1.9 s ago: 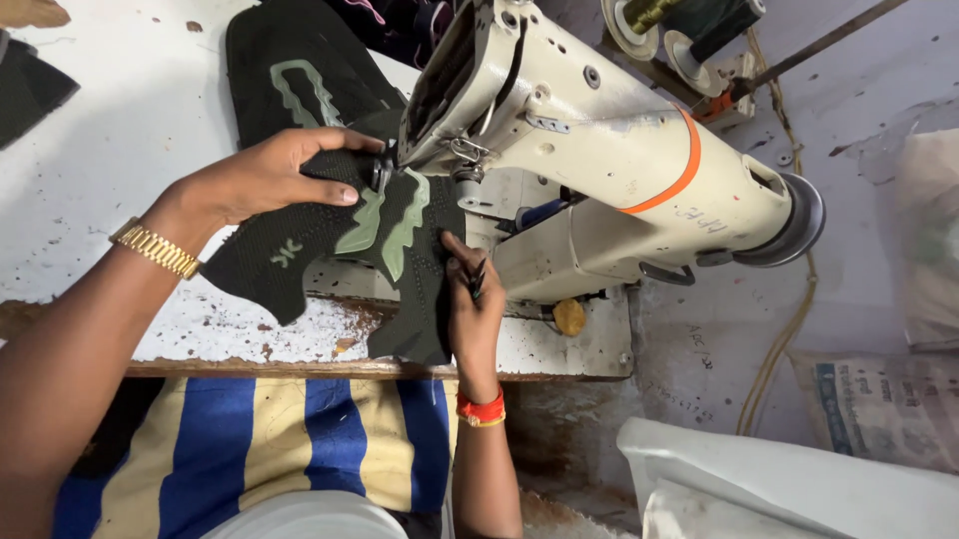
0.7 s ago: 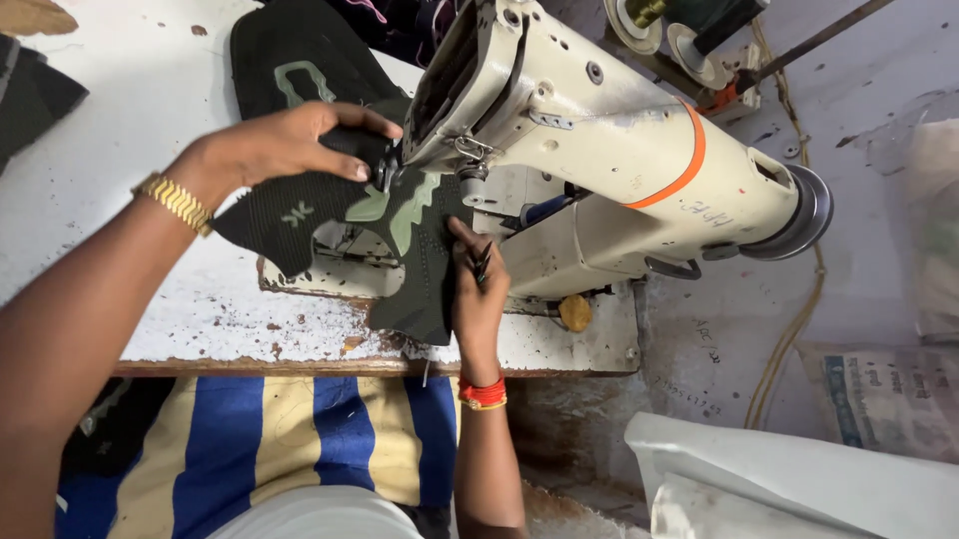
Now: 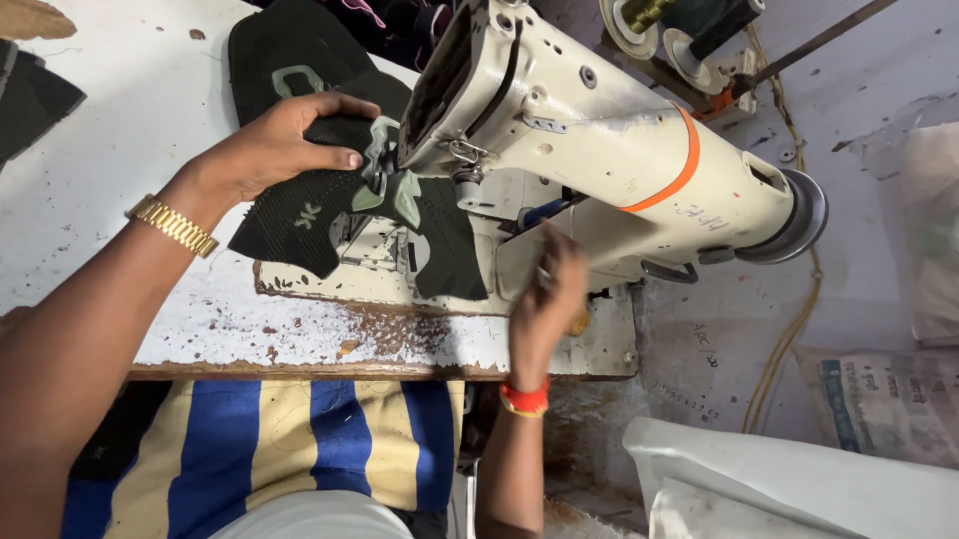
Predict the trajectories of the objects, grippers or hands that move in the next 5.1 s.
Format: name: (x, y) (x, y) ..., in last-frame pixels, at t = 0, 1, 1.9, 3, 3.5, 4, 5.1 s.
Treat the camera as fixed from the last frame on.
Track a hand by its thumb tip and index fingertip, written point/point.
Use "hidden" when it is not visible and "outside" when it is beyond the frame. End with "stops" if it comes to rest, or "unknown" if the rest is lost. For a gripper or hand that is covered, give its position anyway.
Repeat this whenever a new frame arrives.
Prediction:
black shoe upper with green trim: (372, 187) (366, 174) (373, 123) stops
black shoe upper with green trim: (30, 97) (30, 97) outside (365, 363) (390, 267) (385, 254) (382, 227)
thread snips: (542, 277) hidden (455, 405) (463, 440) (485, 323) (483, 295) (483, 244)
left hand: (358, 165)/(378, 116) (358, 155)/(368, 108) outside (312, 427)/(315, 363) (356, 260)/(362, 236) (352, 241)/(353, 215) (347, 204)/(326, 149)
right hand: (547, 258)/(545, 224) (642, 306)/(670, 272) (462, 396)/(460, 374) (418, 416)/(413, 395) (450, 304)/(439, 278) (446, 283)/(433, 259) (457, 236)/(452, 210)

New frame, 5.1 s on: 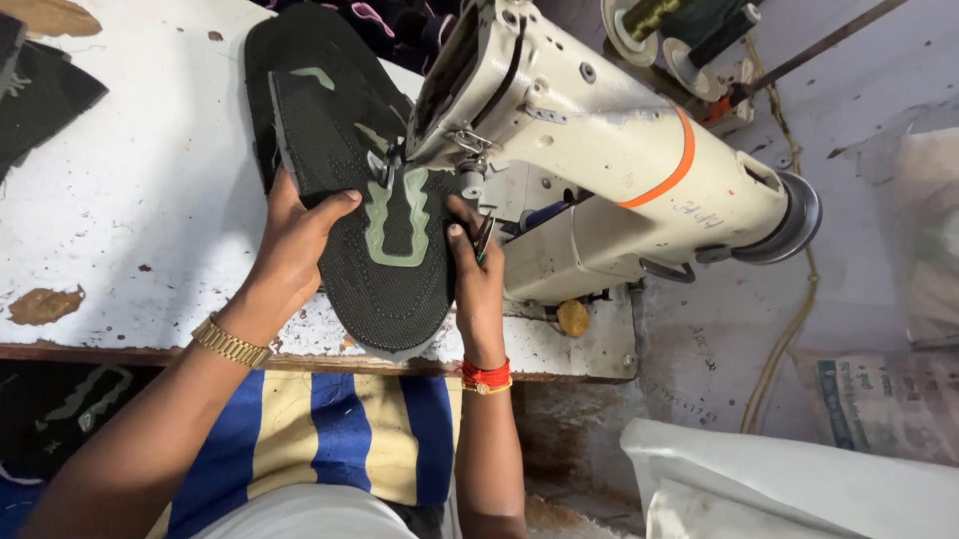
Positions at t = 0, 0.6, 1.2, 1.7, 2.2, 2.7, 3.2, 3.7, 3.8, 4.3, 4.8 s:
black shoe upper with green trim: (375, 120) (348, 102) (400, 79) (350, 85) (283, 81) stops
black shoe upper with green trim: (387, 217) (384, 228) (384, 228) (384, 228) (377, 225) (381, 218) (379, 209) (376, 197) (383, 195) (381, 191) (383, 181)
thread snips: (484, 237) (498, 232) hidden hidden (469, 271) (481, 232) (473, 234) (469, 215) (474, 206) (463, 235) (471, 196)
left hand: (353, 195)/(334, 143) (298, 137)/(318, 135) (364, 100)/(394, 98) (281, 88)/(303, 80) (345, 224)/(301, 153) (362, 225)/(340, 181) (353, 202)/(332, 146) (359, 198)/(344, 144) (360, 196)/(336, 143) (354, 176)/(352, 124) (358, 173)/(341, 119)
right hand: (459, 228)/(454, 203) (490, 236)/(509, 202) (444, 214)/(443, 207) (437, 207)/(442, 202) (441, 261)/(441, 230) (437, 228)/(430, 211) (428, 226)/(426, 207) (435, 211)/(427, 192) (437, 203)/(428, 186) (429, 219)/(425, 198) (441, 197)/(431, 183)

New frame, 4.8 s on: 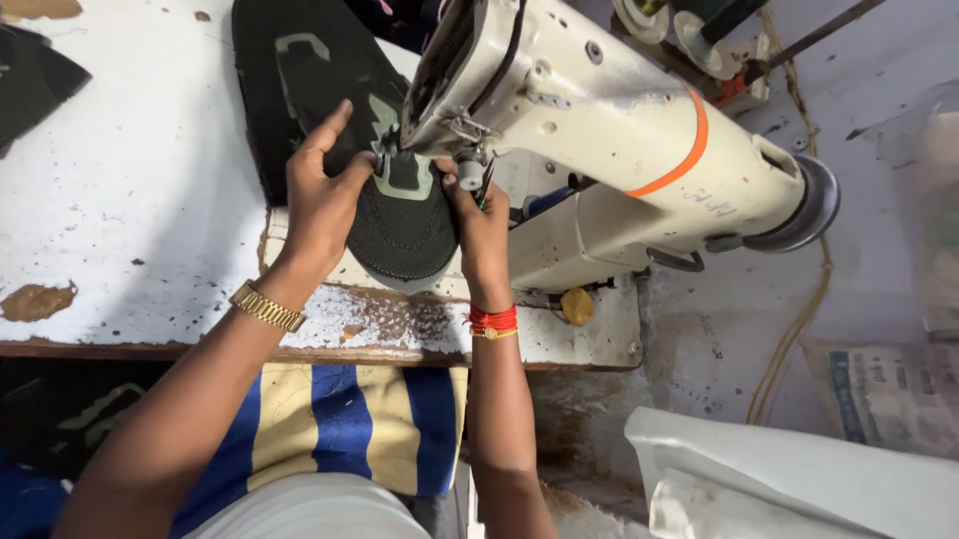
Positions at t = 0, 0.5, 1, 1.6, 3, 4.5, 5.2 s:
black shoe upper with green trim: (397, 168) (401, 176) (419, 201) (411, 197) (395, 198) (404, 210) (396, 206)
thread snips: (485, 183) (480, 222) (466, 268) (478, 278) (414, 248) (505, 232) (484, 259)
left hand: (373, 159)/(356, 105) (383, 136)/(397, 91) (420, 146)/(434, 149) (291, 212)/(307, 189) (375, 159)/(370, 165) (375, 176)/(354, 109) (377, 156)/(386, 94)
right hand: (455, 184)/(445, 169) (451, 208)/(447, 186) (442, 241)/(447, 216) (464, 272)/(460, 225) (427, 252)/(402, 185) (488, 230)/(477, 199) (474, 250)/(465, 214)

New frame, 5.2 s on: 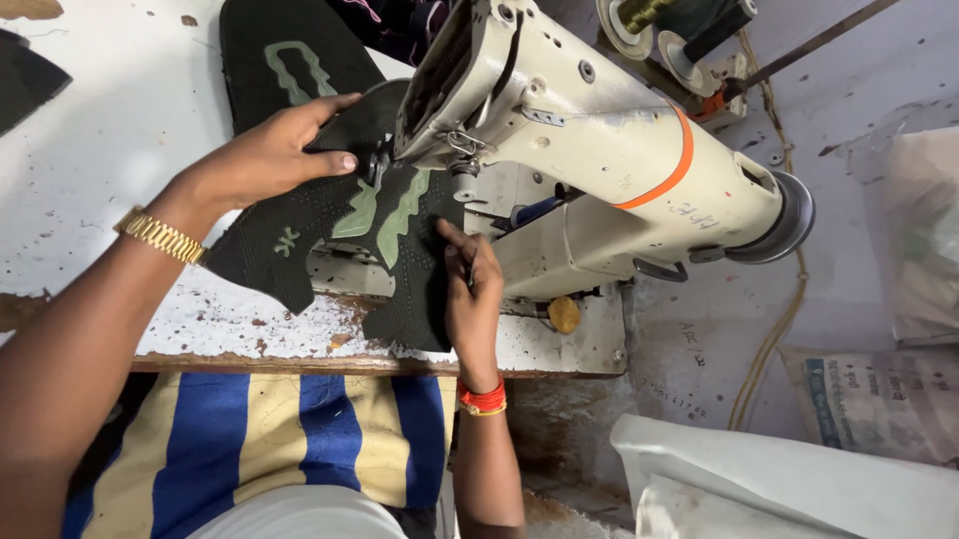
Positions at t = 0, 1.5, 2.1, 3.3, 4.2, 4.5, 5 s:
black shoe upper with green trim: (375, 217) (373, 181) (372, 163) (375, 117) stops
black shoe upper with green trim: (24, 82) (24, 82) (24, 82) outside (121, 412) (310, 386) (372, 247)
thread snips: (466, 273) (495, 210) (486, 216) (374, 326) (373, 422) (428, 437) (471, 280)
left hand: (355, 166)/(364, 102) (364, 132)/(354, 65) (348, 142)/(316, 68) outside (116, 460)/(61, 394) (242, 437)/(261, 356) (344, 239)/(348, 222)
right hand: (456, 263)/(446, 226) (472, 211)/(470, 207) (464, 213)/(465, 184) (374, 335)/(381, 309) (344, 434)/(373, 359) (403, 406)/(401, 390) (433, 263)/(434, 236)

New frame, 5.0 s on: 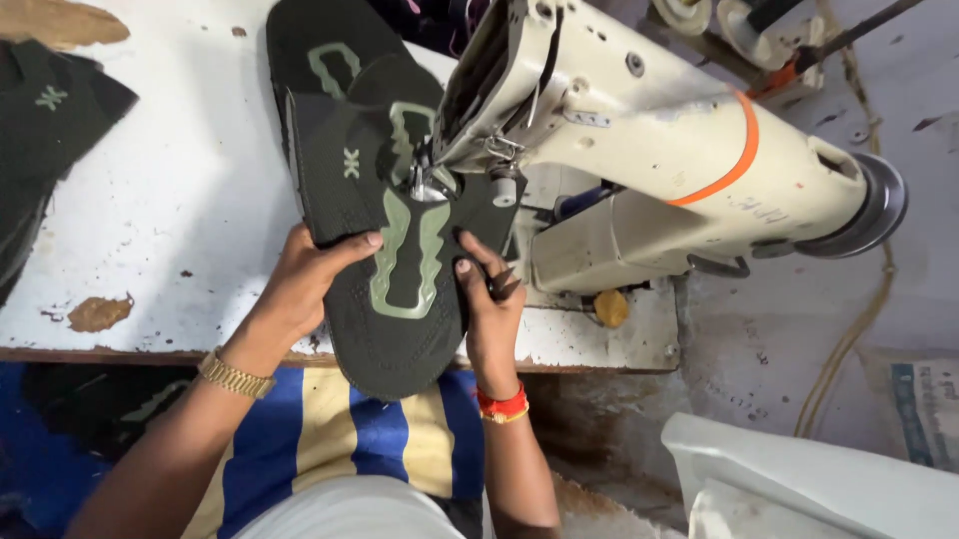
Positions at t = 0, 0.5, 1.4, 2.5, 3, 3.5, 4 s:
black shoe upper with green trim: (402, 112) (402, 112) (402, 112) (374, 66) (347, 54) (334, 42) (296, 109)
black shoe upper with green trim: (402, 255) (409, 242) (413, 220) (402, 226) (402, 226) (402, 226) (416, 233)
thread snips: (502, 283) (509, 260) (510, 216) hidden hidden hidden (507, 248)
left hand: (375, 246)/(378, 228) (377, 227)/(381, 210) (391, 195)/(388, 178) (364, 108)/(371, 82) (344, 72)/(363, 42) (329, 70)/(335, 34) (346, 234)/(276, 173)
right hand: (463, 267)/(463, 240) (467, 249)/(467, 222) (474, 209)/(473, 188) (481, 203)/(484, 193) (498, 149)/(445, 137) (495, 147)/(446, 132) (497, 250)/(497, 211)

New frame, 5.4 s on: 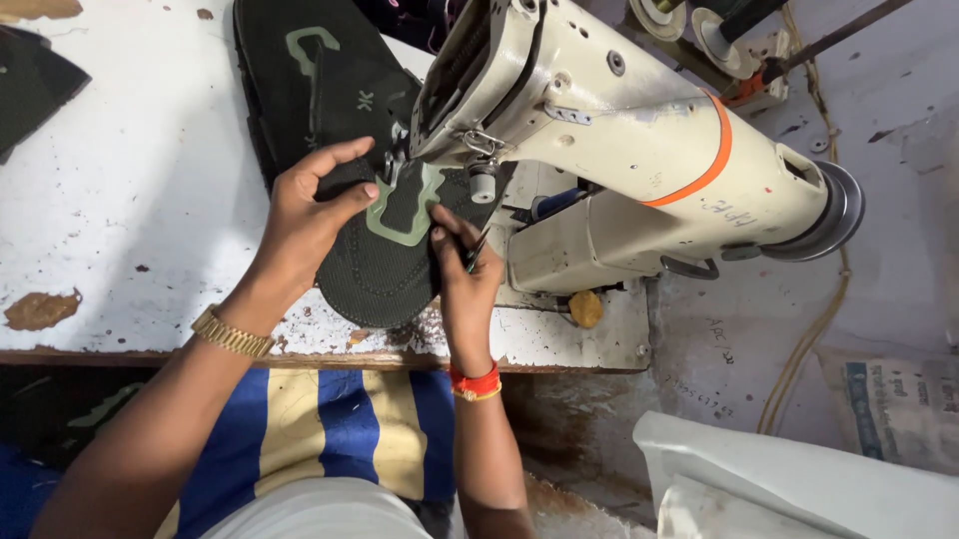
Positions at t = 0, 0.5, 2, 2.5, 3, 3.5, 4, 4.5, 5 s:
black shoe upper with green trim: (397, 202) (408, 187) (424, 196) (423, 208) (402, 199) (398, 197) (406, 224) (400, 238) (400, 235)
thread snips: (475, 252) (505, 198) (487, 257) (454, 306) (448, 264) (435, 256) (424, 254) (493, 252) (509, 286)
left hand: (379, 193)/(376, 147) (382, 183)/(363, 138) (404, 141)/(424, 100) (350, 84)/(370, 84) (382, 224)/(384, 220) (381, 195)/(371, 172) (392, 171)/(397, 156) (398, 163)/(384, 115) (381, 194)/(373, 117)
right hand: (440, 232)/(439, 210) (461, 200)/(455, 183) (453, 234)/(455, 210) (439, 287)/(431, 250) (439, 248)/(419, 203) (439, 251)/(418, 191) (442, 260)/(421, 194) (469, 245)/(478, 202) (471, 274)/(468, 244)

